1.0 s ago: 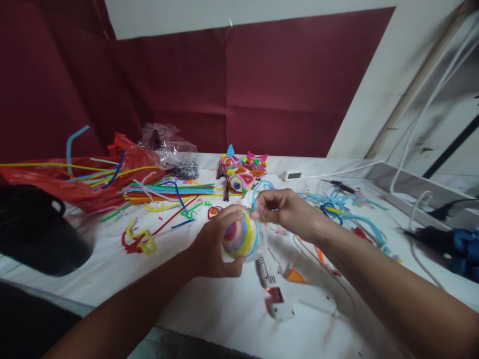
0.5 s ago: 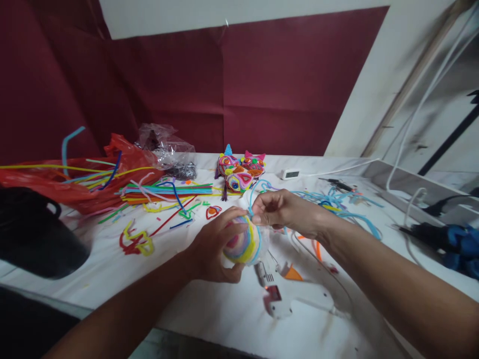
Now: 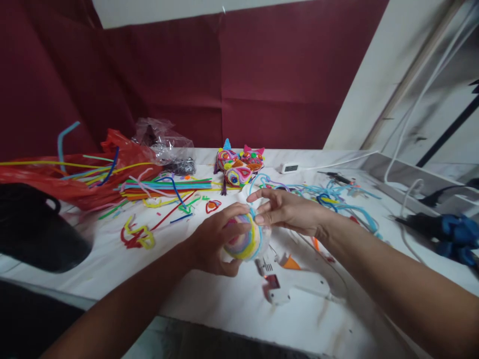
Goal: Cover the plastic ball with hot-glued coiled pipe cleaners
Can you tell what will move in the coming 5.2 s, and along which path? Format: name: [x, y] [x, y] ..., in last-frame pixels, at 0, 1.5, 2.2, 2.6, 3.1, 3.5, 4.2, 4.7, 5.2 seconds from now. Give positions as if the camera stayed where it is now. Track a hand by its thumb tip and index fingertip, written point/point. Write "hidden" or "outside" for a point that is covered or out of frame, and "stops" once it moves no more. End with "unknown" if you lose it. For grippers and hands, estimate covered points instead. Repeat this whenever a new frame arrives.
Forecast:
plastic ball with rainbow pipe cleaner coils: [246, 235] [236, 218] [234, 217] [233, 217] [229, 212] [229, 212] [231, 215] [232, 217] [234, 218]
white hot glue gun: [283, 278] [283, 278] [283, 278] [283, 278] [283, 278] [271, 276] [319, 264] [310, 263] [305, 261]
left hand: [236, 253]/[255, 226] [241, 233]/[240, 205] [235, 233]/[232, 201] [235, 232]/[231, 200] [235, 225]/[226, 197] [236, 225]/[225, 197] [236, 231]/[228, 199] [237, 236]/[227, 200] [240, 238]/[229, 199]
right hand: [254, 233]/[251, 204] [239, 237]/[248, 218] [238, 230]/[245, 220] [234, 229]/[247, 221] [299, 289]/[285, 279] [309, 281]/[278, 265] [331, 278]/[311, 255] [321, 284]/[299, 257] [323, 281]/[298, 247]

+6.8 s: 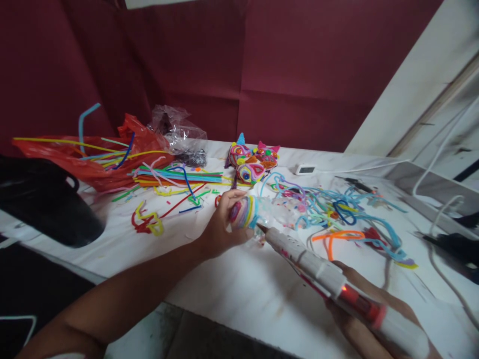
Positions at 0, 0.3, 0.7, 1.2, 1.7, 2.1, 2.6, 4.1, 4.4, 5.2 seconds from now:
white hot glue gun: hidden hidden hidden [329, 278] [326, 275] [326, 278] [326, 265] [278, 275] stops

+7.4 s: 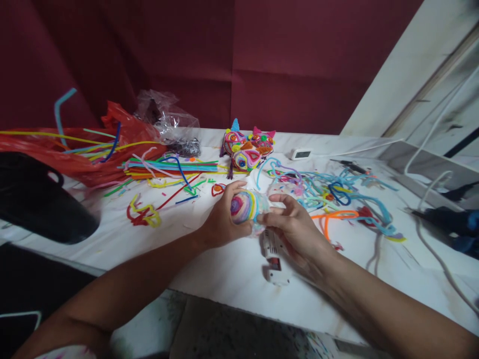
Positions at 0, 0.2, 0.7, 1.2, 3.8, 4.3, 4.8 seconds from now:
plastic ball with rainbow pipe cleaner coils: [247, 208] [248, 208] [248, 209] [250, 208] [231, 210] stops
orange pipe cleaner: [333, 215] [333, 215] [333, 215] [333, 215] [349, 192] [373, 188] [382, 184]
left hand: [251, 226]/[245, 184] [251, 226]/[245, 184] [253, 226]/[246, 182] [252, 225]/[244, 183] [229, 216]/[234, 188] unknown
right hand: [253, 216]/[273, 196] [254, 218]/[274, 197] [256, 218]/[274, 197] [257, 221]/[274, 198] [368, 198]/[364, 204] [370, 189]/[374, 201] [371, 195]/[381, 197]

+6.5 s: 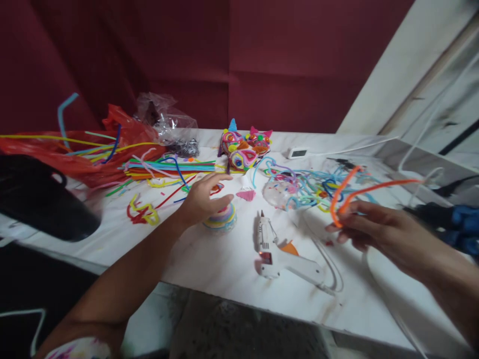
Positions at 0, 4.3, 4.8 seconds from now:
orange pipe cleaner: [346, 199] [283, 223] [322, 199]
left hand: [229, 194]/[231, 180] [231, 199]/[233, 203] [242, 215]/[244, 219]

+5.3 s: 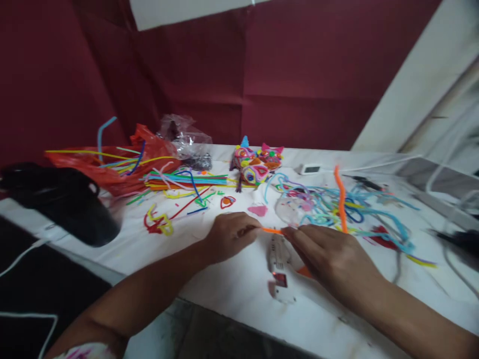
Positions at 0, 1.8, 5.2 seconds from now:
plastic ball with rainbow pipe cleaner coils: hidden [238, 227] [253, 207]
white hot glue gun: [283, 271] [283, 271] [321, 273]
orange pipe cleaner: [343, 219] [401, 230] [401, 230]
left hand: [260, 228]/[263, 234] [246, 231]/[239, 209] [260, 228]/[252, 185]

